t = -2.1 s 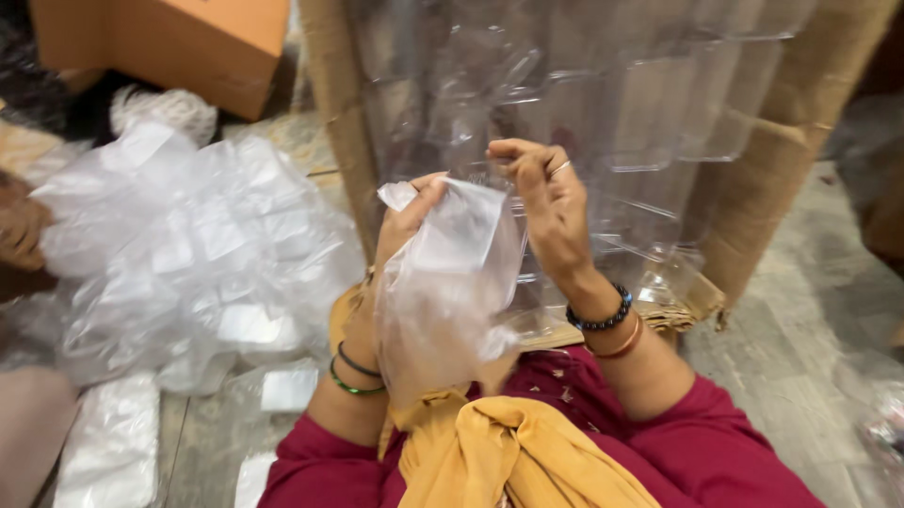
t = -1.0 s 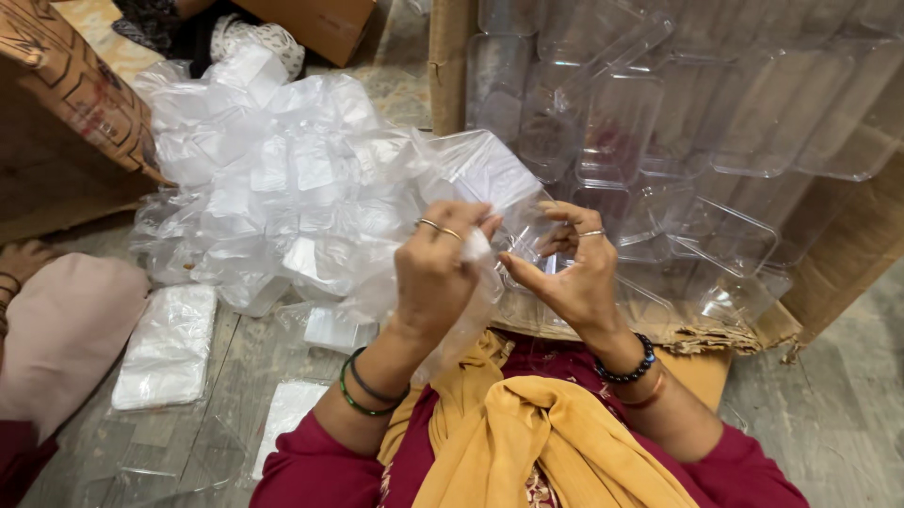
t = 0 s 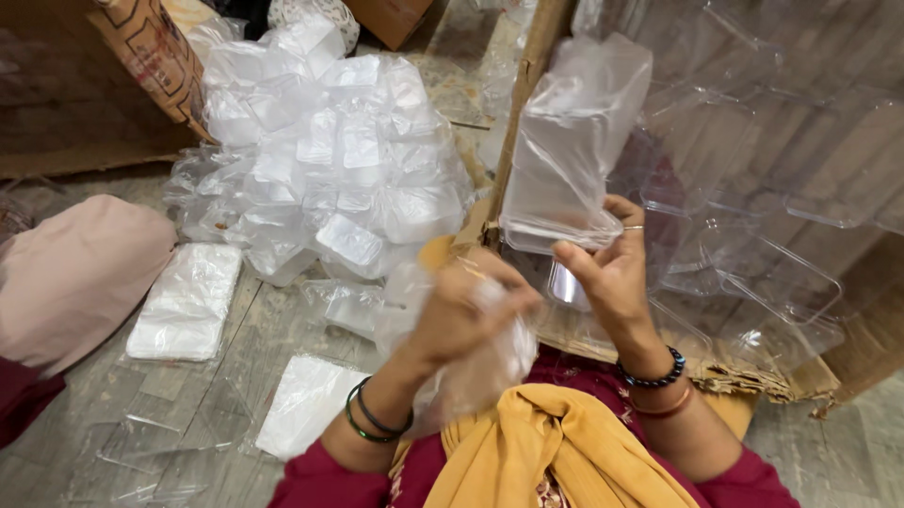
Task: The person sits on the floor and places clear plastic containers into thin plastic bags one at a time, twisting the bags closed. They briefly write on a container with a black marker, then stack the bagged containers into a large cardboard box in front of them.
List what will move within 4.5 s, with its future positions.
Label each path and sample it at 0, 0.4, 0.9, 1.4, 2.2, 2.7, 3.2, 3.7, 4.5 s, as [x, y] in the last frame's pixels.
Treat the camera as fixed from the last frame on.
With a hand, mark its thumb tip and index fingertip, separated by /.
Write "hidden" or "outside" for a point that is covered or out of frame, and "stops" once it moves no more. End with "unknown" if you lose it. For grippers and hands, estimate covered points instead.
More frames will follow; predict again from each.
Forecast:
bunch of thin plastic bags: [473, 360] [447, 326] [420, 339] [383, 242] [507, 258] [576, 303] [669, 275] [840, 186] [420, 388]
clear plastic container: [561, 183] [536, 212] [519, 204] hidden hidden hidden hidden hidden hidden
thin plastic bag: [572, 144] [538, 173] [515, 200] hidden hidden hidden hidden hidden hidden
thin plastic bag: hidden hidden hidden hidden [555, 247] [657, 289] [849, 222] outside [496, 335]
left hand: [539, 300]/[533, 285] [491, 260]/[483, 251] [532, 377]/[525, 363] [354, 146]/[361, 172] [532, 234]/[533, 217] [622, 251]/[609, 268] [814, 147]/[827, 145] outside [433, 269]/[462, 287]
right hand: [554, 247]/[595, 195] [560, 263]/[571, 221] [539, 255]/[564, 219] [491, 287]/[502, 246] [575, 242]/[583, 234] [678, 261]/[668, 263] outside unknown

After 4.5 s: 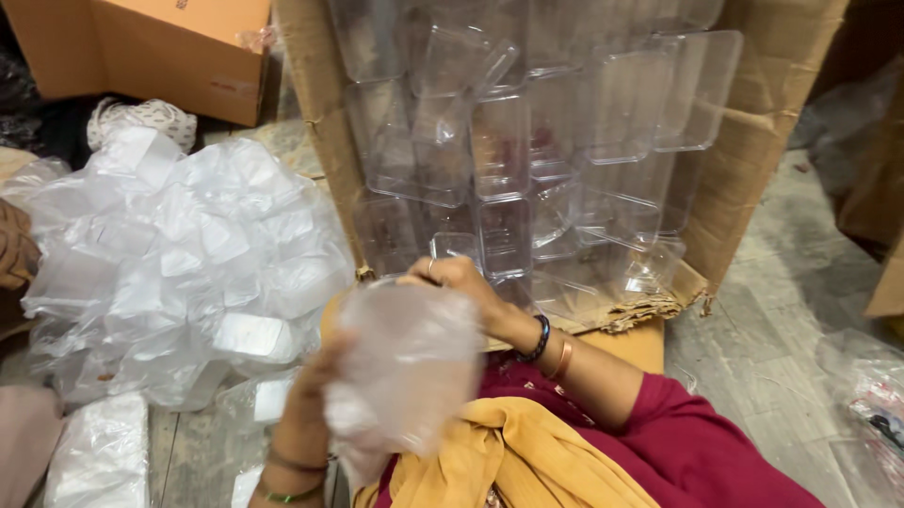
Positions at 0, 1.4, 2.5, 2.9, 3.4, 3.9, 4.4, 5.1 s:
bunch of thin plastic bags: [360, 449] [354, 280] [393, 354] [387, 355] [397, 368] [415, 373] [424, 383] [353, 457]
clear plastic container: [407, 364] [216, 236] stops
thin plastic bag: [403, 367] [220, 239] stops
clear plastic container: hidden [413, 226] [448, 297] [450, 303] [443, 305] [428, 289] [433, 295] [389, 379]
clear plastic lid: hidden [448, 221] [495, 296] [500, 301] [487, 315] [473, 306] [469, 299] [413, 365]
left hand: [327, 328]/[369, 331] [429, 225]/[381, 167] [435, 315]/[422, 247] [454, 324]/[435, 253] [465, 311]/[427, 252] [449, 299]/[407, 246] [443, 311]/[410, 267] [357, 362]/[365, 335]
right hand: [415, 281]/[416, 281] [448, 261]/[466, 195] [499, 324]/[504, 259] [493, 334]/[495, 268] [480, 320]/[478, 266] [485, 347]/[478, 284] [481, 354]/[476, 298] [423, 396]/[395, 342]

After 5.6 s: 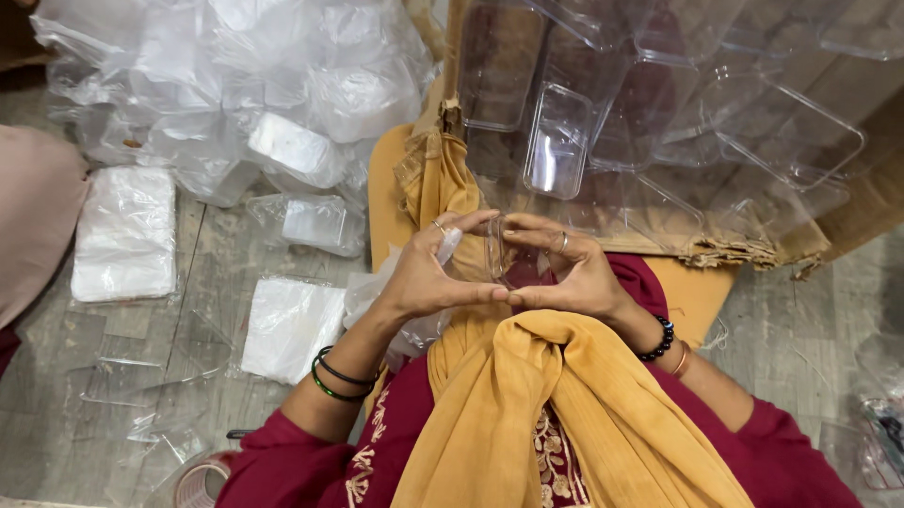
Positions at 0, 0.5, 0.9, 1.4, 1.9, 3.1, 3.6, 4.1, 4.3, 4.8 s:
bunch of thin plastic bags: [395, 303] [399, 293] [392, 297] [398, 304] [396, 314] [333, 311] [366, 311] [373, 334] [359, 311] [366, 335]
clear plastic container: [477, 258] [493, 267] [489, 266] [472, 245] [467, 262] [423, 244] [417, 254] [433, 282] [432, 274] [430, 276]
clear plastic lid: [499, 257] [512, 266] [510, 265] [517, 266] [506, 275] [443, 241] [440, 249] [452, 262] [456, 257] [445, 268]
left hand: [499, 295]/[494, 214] [513, 315]/[512, 225] [514, 315]/[508, 222] [464, 233]/[462, 181] [460, 271]/[458, 208] [457, 282]/[379, 208] [426, 266]/[399, 196] [405, 244]/[404, 240] [396, 250]/[381, 216] [443, 286]/[436, 229]
right hand: [516, 299]/[508, 238] [534, 311]/[529, 255] [531, 310]/[525, 252] [526, 292]/[513, 236] [513, 311]/[508, 264] [447, 274]/[449, 241] [456, 289]/[434, 225] [478, 300]/[460, 243] [472, 294]/[457, 241] [476, 298]/[457, 253]

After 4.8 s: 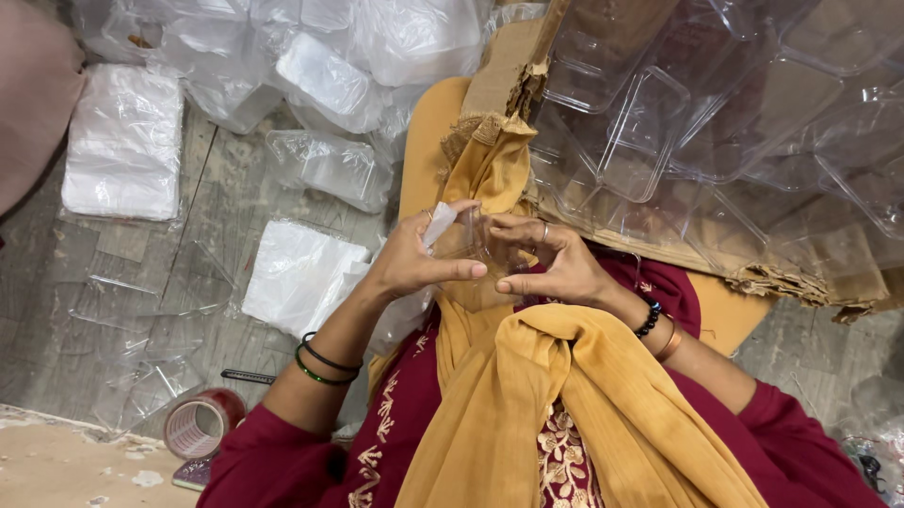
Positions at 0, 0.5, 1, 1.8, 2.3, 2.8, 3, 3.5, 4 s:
bunch of thin plastic bags: [388, 310] [379, 292] [352, 274] [368, 270] [355, 246] [397, 266] [405, 264] [435, 296] [432, 306]
clear plastic container: [463, 257] [473, 256] [488, 234] [482, 231] [464, 190] [544, 218] [532, 221] [549, 302] [550, 300]
clear plastic lid: [482, 251] [497, 250] [510, 238] [499, 229] [491, 188] [573, 200] [564, 217] [582, 305] [578, 304]
left hand: [480, 273]/[477, 206] [483, 269]/[476, 205] [510, 283]/[454, 179] [514, 284]/[450, 179] [496, 237]/[425, 124] [559, 266]/[508, 149] [574, 273]/[537, 167] [575, 368]/[573, 250] [570, 365]/[568, 250]
right hand: [508, 288]/[496, 236] [508, 275]/[500, 222] [496, 223]/[496, 191] [480, 223]/[481, 198] [504, 234]/[499, 176] [528, 264]/[591, 179] [546, 295]/[581, 206] [578, 360]/[599, 268] [579, 364]/[593, 276]

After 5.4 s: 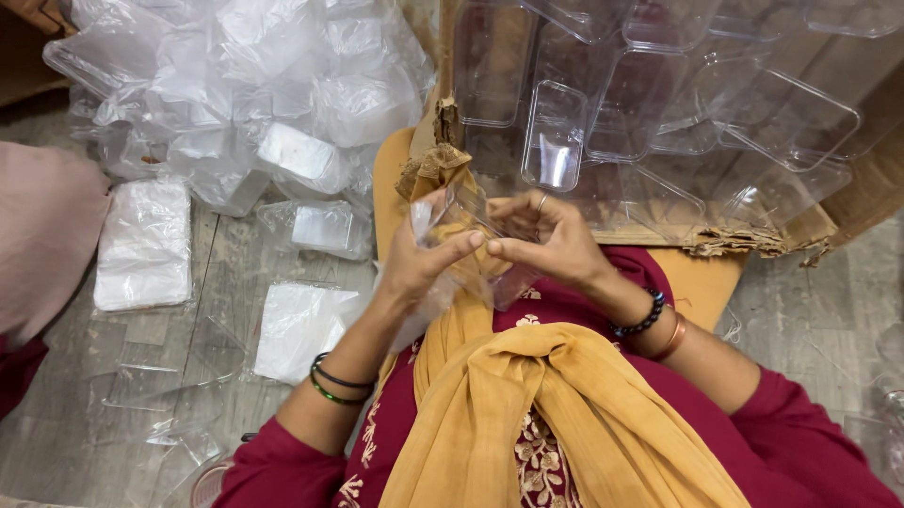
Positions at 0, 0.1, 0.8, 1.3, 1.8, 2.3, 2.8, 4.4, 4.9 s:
bunch of thin plastic bags: [424, 303] [420, 304] [433, 294] [398, 243] [449, 211] [557, 248] [555, 224] [108, 435] [273, 496]
clear plastic container: [463, 240] [465, 245] [470, 242] [478, 229] [556, 218] [644, 217] [650, 213] [536, 216] [517, 215]
clear plastic lid: [487, 233] [488, 238] [491, 238] [599, 212] [591, 211] [633, 253] [595, 229] [529, 194] [513, 199]
black pen-shaped cutter: [256, 426] [256, 426] [256, 426] [256, 426] [256, 426] [256, 426] [256, 426] [256, 426] [252, 326]
left hand: [473, 240]/[463, 197] [475, 240]/[469, 202] [470, 225]/[452, 192] [467, 215]/[467, 168] [537, 233]/[543, 171] [604, 238]/[600, 220] [602, 191]/[584, 186] [82, 428]/[52, 425] [320, 410]/[311, 417]
right hand: [500, 251]/[495, 213] [504, 250]/[497, 223] [512, 270]/[504, 235] [602, 274]/[616, 208] [598, 281]/[620, 216] [599, 297]/[665, 247] [699, 466]/[698, 466] [554, 238]/[553, 216] [542, 230]/[528, 203]

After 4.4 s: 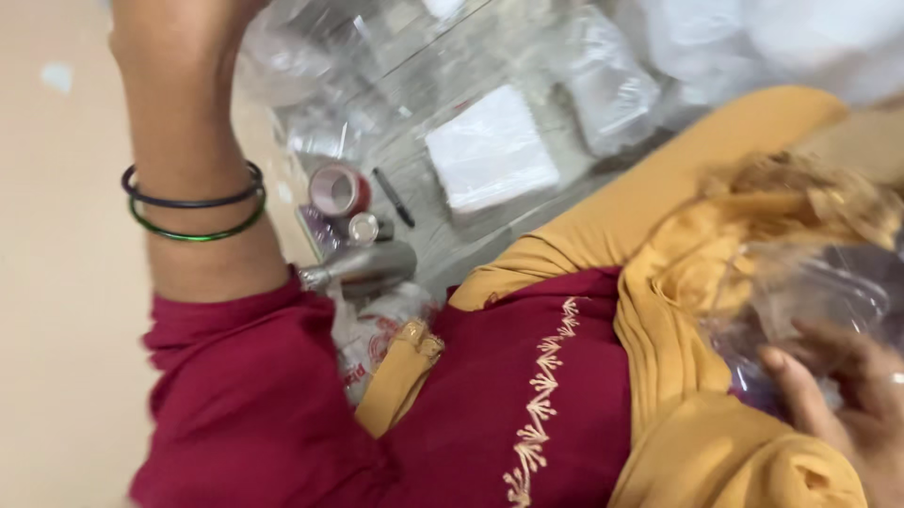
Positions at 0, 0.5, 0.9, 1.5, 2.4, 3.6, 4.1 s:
bunch of thin plastic bags: [290, 56] [340, 206] [434, 117] [658, 185] [624, 228] [700, 201] [701, 208]
clear plastic container: [791, 325] [783, 310] [791, 321] [808, 469] stops
clear plastic lid: [816, 294] [801, 285] [825, 262] outside [759, 157] [878, 318] [884, 335]
black pen-shaped cutter: [394, 198] [447, 130] [523, 34] outside [784, 461] outside outside
left hand: [280, 31]/[265, 4] [416, 191]/[407, 188] [509, 42]/[505, 54] [835, 307]/[899, 284] [735, 167]/[738, 153] [788, 319]/[849, 312] [771, 340]/[855, 346]
right hand: [765, 353]/[800, 339] [778, 346]/[808, 307] [796, 312]/outside [864, 332]/outside [737, 446]/[784, 393] [880, 492]/outside [896, 459]/outside

